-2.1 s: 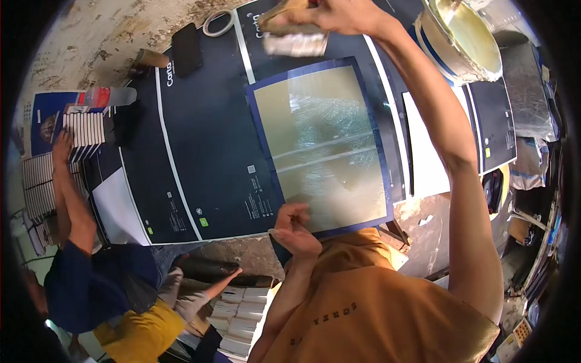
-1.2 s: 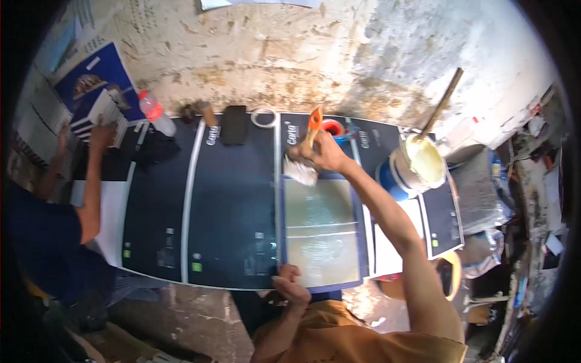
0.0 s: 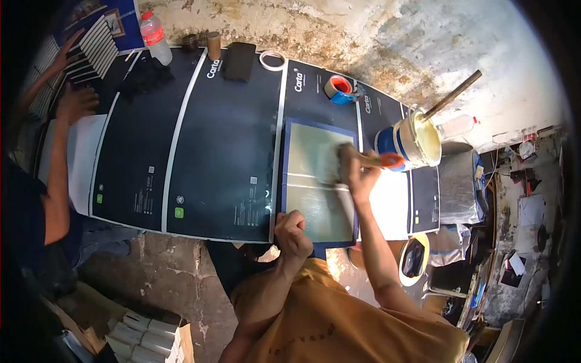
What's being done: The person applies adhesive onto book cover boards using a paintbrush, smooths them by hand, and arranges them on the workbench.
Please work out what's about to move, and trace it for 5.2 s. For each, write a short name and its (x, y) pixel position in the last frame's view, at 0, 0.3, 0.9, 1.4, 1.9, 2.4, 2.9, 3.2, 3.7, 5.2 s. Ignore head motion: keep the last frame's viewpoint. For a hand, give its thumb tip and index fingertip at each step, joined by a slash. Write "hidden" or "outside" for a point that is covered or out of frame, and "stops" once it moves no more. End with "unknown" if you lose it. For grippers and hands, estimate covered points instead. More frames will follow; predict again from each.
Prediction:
wide paintbrush with orange-tipped handle: (361, 162) (380, 174) (372, 216) (400, 234) (322, 183) (290, 163) (310, 216) (303, 229) (306, 262) (311, 273)
left hand: (293, 227)/(299, 231) (294, 226)/(302, 229) (294, 226)/(299, 229) (291, 221)/(302, 227) (367, 112)/(329, 136) (366, 120)/(331, 131) (371, 128)/(329, 133) (370, 132)/(330, 134) stops
right hand: (354, 155)/(355, 158) (378, 163)/(379, 169) (368, 212)/(372, 213) (395, 228)/(401, 226) (323, 186)/(322, 176) (291, 170)/(287, 155) (307, 216)/(305, 206) (302, 233)/(297, 222) (304, 261)/(301, 253) (310, 277)/(306, 269)

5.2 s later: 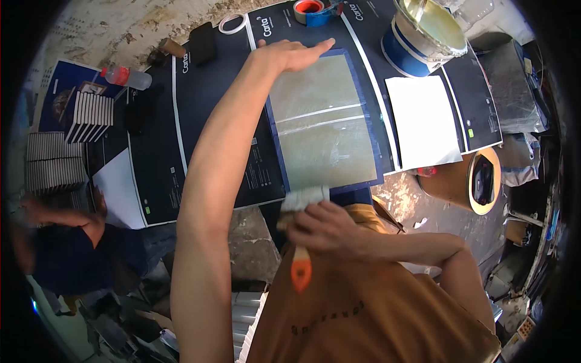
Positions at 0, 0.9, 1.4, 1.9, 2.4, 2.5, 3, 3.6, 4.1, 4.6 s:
wide paintbrush with orange-tipped handle: (303, 231) (348, 221) (367, 164) (363, 200) (381, 176) (407, 205) (417, 196) (365, 170) (435, 176) (422, 119)
left hand: (333, 44)/(302, 61) (339, 48)/(304, 64) (338, 50)/(300, 61) (327, 54)/(306, 53) (325, 56)/(302, 57) (324, 55)/(303, 56) (322, 57)/(300, 56) (327, 52)/(301, 57) (295, 147)/(293, 139) (304, 201)/(295, 194)
right hand: (304, 236)/(293, 228) (348, 221)/(336, 212) (364, 168)/(354, 154) (364, 203)/(354, 195) (386, 176)/(378, 170) (408, 207)/(403, 199) (414, 200)/(409, 191) (367, 174)/(368, 169) (414, 177)/(413, 161) (404, 111)/(414, 109)

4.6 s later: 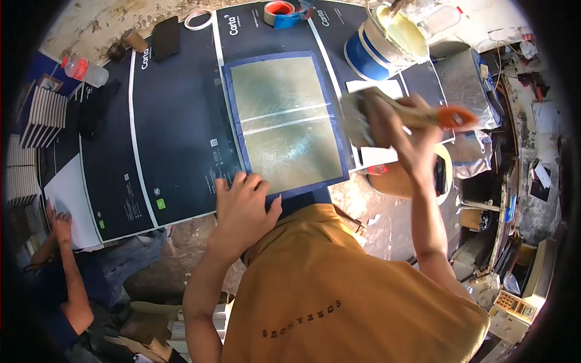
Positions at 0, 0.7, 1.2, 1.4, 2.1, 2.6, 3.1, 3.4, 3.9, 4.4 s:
wide paintbrush with orange-tipped handle: (398, 116) (247, 46) (352, 70) (332, 86) (439, 115) (324, 74) (441, 120) (465, 129) (467, 29) (441, 45)
blue-edged book cover board: (285, 120) (285, 120) (285, 120) (285, 120) (285, 120) (274, 124) (227, 133) (144, 168) (68, 211) (68, 211)
left hand: (277, 201)/(266, 194) (280, 199)/(269, 192) (290, 193)/(275, 189) (294, 190)/(278, 188) (236, 120)/(211, 113) (228, 126)/(222, 124) (184, 142)/(183, 141) (112, 180)/(114, 185) (103, 185)/(109, 190) (183, 196)/(193, 178)
right hand: (382, 108)/(389, 107) (238, 49)/(248, 41) (343, 80)/(343, 71) (330, 103)/(327, 90) (441, 107)/(442, 104) (301, 67)/(311, 75) (443, 109)/(444, 111) (474, 123)/(471, 120) (479, 19)/(471, 29) (438, 26)/(447, 37)

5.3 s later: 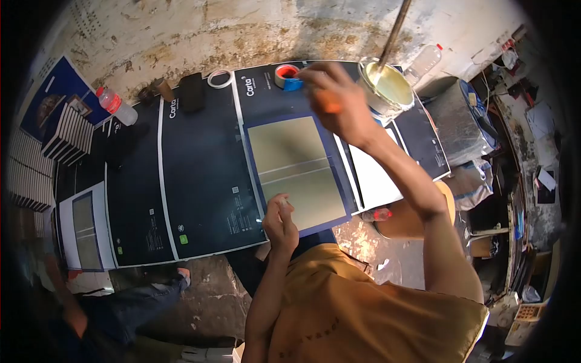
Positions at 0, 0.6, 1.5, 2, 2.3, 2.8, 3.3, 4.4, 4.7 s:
wide paintbrush with orange-tipped handle: (327, 95) (330, 107) (336, 185) (372, 195) (338, 179) (324, 90) (286, 107) (297, 97) (300, 127)
left hand: (281, 202)/(287, 198) (284, 200)/(292, 197) (269, 208)/(281, 202) (258, 214)/(280, 209) (269, 210)/(285, 209) (280, 208)/(290, 209) (274, 208)/(289, 209) stops
right hand: (318, 95)/(305, 76) (324, 101)/(327, 105) (333, 182)/(337, 184) (370, 191)/(370, 192) (340, 181)/(340, 171) (320, 92)/(314, 84) (283, 115)/(284, 110) (299, 98)/(296, 92) (301, 129)/(295, 122)

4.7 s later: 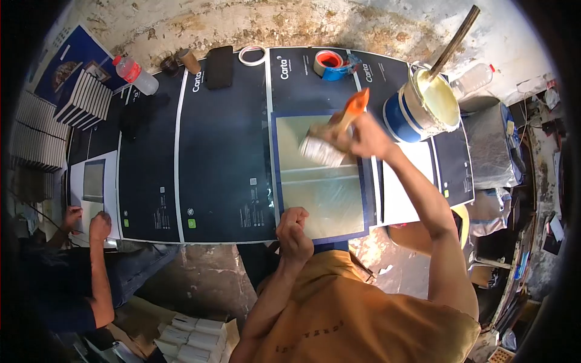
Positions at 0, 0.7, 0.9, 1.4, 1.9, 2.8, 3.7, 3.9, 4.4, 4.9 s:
wide paintbrush with orange-tipped handle: (336, 132) (291, 134) (287, 174) (394, 162) (361, 108) (343, 83) (270, 225) (307, 207) (294, 263) (299, 264)
left hand: (293, 222)/(306, 216) (273, 237)/(298, 225) (267, 237)/(295, 224) (291, 219)/(301, 217) (294, 216)/(303, 217) (269, 217)/(298, 219) (319, 99)/(299, 119) (318, 104)/(301, 119) (323, 109)/(298, 123) (325, 109)/(297, 121)
right hand: (337, 135)/(331, 125) (295, 154)/(287, 141) (278, 179)/(282, 172) (389, 155)/(391, 158) (357, 114)/(355, 106) (339, 89)/(332, 85) (280, 227)/(268, 219) (307, 214)/(299, 204) (302, 263)/(289, 253) (303, 264)/(291, 256)

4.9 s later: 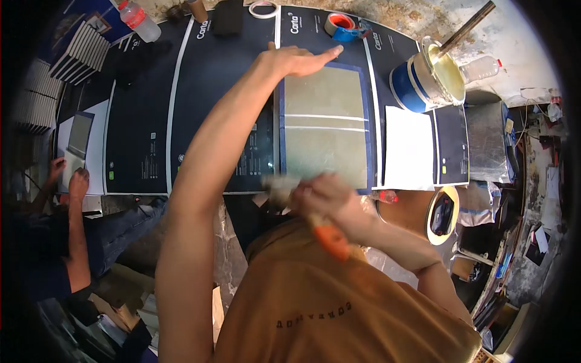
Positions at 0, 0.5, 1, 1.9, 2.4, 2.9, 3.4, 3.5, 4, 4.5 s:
wide paintbrush with orange-tipped handle: (305, 209) (333, 198) (307, 235) (348, 225) (377, 220) (391, 225) (388, 189) (401, 212) (406, 212) (386, 184)
left hand: (343, 53)/(308, 68) (344, 56)/(309, 71) (340, 52)/(308, 69) (344, 58)/(309, 74) (346, 58)/(308, 71) (327, 62)/(308, 66) (325, 61)/(306, 67) (325, 61)/(310, 67) (330, 61)/(308, 73) (333, 58)/(309, 69)
right hand: (309, 209)/(297, 198) (330, 206)/(320, 191) (315, 235)/(299, 225) (357, 225)/(347, 216) (381, 216)/(372, 209) (394, 221)/(381, 217) (396, 196)/(387, 188) (405, 218)/(397, 211) (407, 217)/(401, 207) (392, 195)/(383, 176)

